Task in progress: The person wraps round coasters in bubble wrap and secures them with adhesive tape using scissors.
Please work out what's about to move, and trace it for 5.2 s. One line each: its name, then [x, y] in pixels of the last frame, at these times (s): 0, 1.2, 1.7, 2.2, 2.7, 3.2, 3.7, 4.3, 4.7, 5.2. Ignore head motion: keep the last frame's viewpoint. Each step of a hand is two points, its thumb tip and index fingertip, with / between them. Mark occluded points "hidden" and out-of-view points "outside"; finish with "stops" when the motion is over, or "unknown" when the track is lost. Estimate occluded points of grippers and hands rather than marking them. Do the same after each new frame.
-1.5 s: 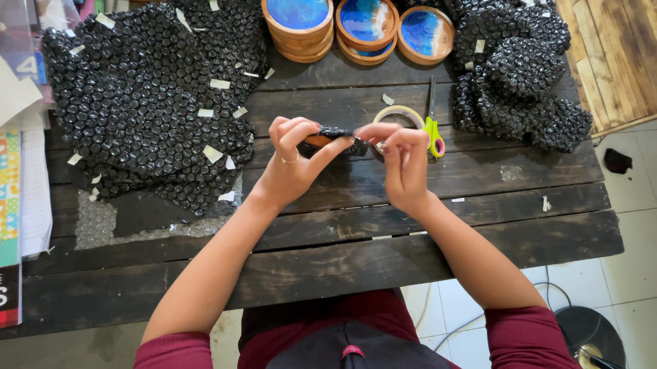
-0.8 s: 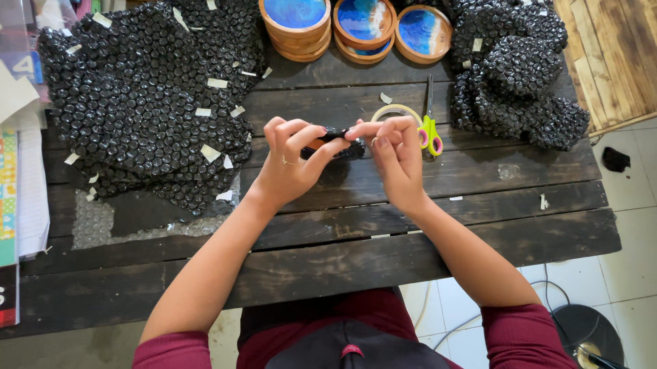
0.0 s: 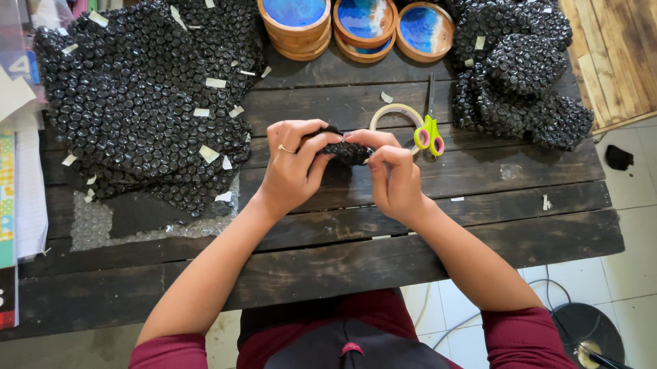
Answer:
left hand: [333, 150]/[336, 136] [333, 146]/[334, 141] [329, 144]/[327, 138] [337, 155]/[336, 138] [343, 163]/[345, 155] [344, 154]/[341, 142] [341, 144]/[340, 136] [340, 146]/[342, 130] [338, 138]/[330, 130] [345, 141]/[341, 141]

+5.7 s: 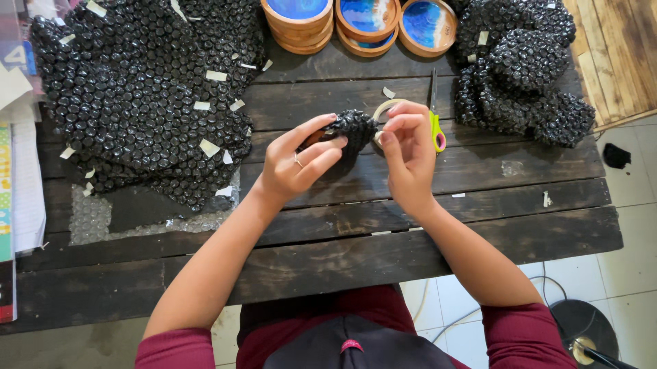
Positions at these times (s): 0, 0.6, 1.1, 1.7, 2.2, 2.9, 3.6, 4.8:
coaster wrapped in black bubble wrap: [344, 133] [337, 144] [335, 145] [349, 155] [350, 148] [342, 142] [336, 138] [340, 163]
left hand: [337, 141]/[343, 152] [350, 143]/[339, 118] [356, 150]/[342, 125] [359, 160]/[361, 151] [354, 148]/[356, 157] [349, 157]/[352, 161] [352, 159]/[348, 169] [342, 165]/[337, 162]
right hand: [389, 130]/[390, 132] [375, 147]/[375, 150] [371, 148]/[372, 153] [392, 140]/[391, 144] [388, 141]/[388, 145] [371, 144]/[373, 149] [361, 147]/[367, 150] [366, 166]/[384, 146]

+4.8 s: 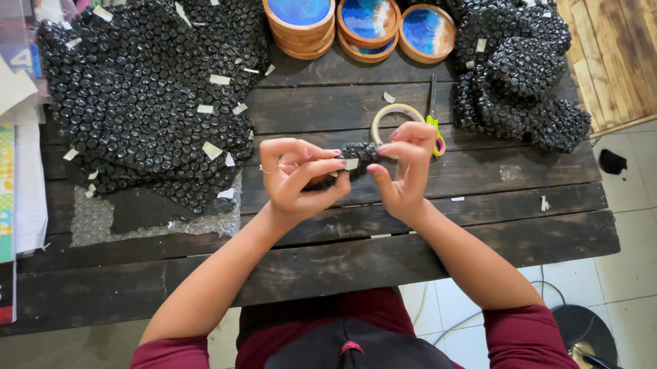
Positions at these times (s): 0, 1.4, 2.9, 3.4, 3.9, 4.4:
coaster wrapped in black bubble wrap: [344, 164] [345, 114] [349, 161] stops
left hand: [345, 166]/[341, 163] [368, 177]/[356, 132] [333, 155]/[343, 133] [339, 158]/[350, 138] [335, 161]/[344, 136] [334, 154]/[338, 130]
right hand: [369, 168]/[386, 148] [365, 139]/[373, 103] [355, 153]/[362, 126] [362, 155]/[358, 130] [361, 148]/[347, 139] [362, 156]/[365, 120]

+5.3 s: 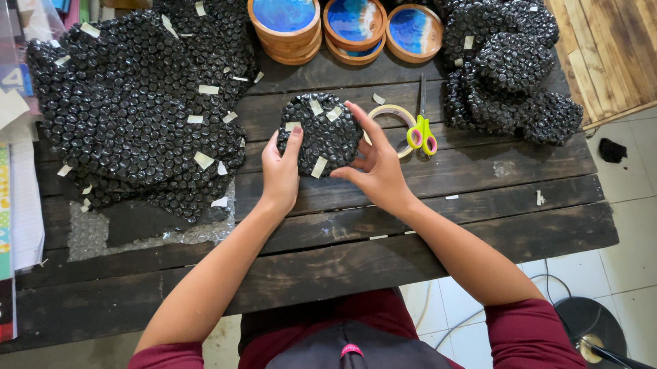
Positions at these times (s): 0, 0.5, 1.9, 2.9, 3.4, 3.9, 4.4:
coaster wrapped in black bubble wrap: [319, 134] [318, 123] [369, 84] outside outside stops
left hand: [298, 125]/[303, 127] [314, 137]/[296, 116] [302, 135]/[300, 106] [307, 137]/[313, 118] [310, 138]/[316, 122] [307, 136]/[313, 125] [179, 163]/[175, 149]
right hand: [330, 173]/[354, 106] [341, 150]/[338, 132] [392, 95]/[405, 78] outside [439, 17]/outside [320, 143]/[323, 115] [299, 154]/[288, 142]

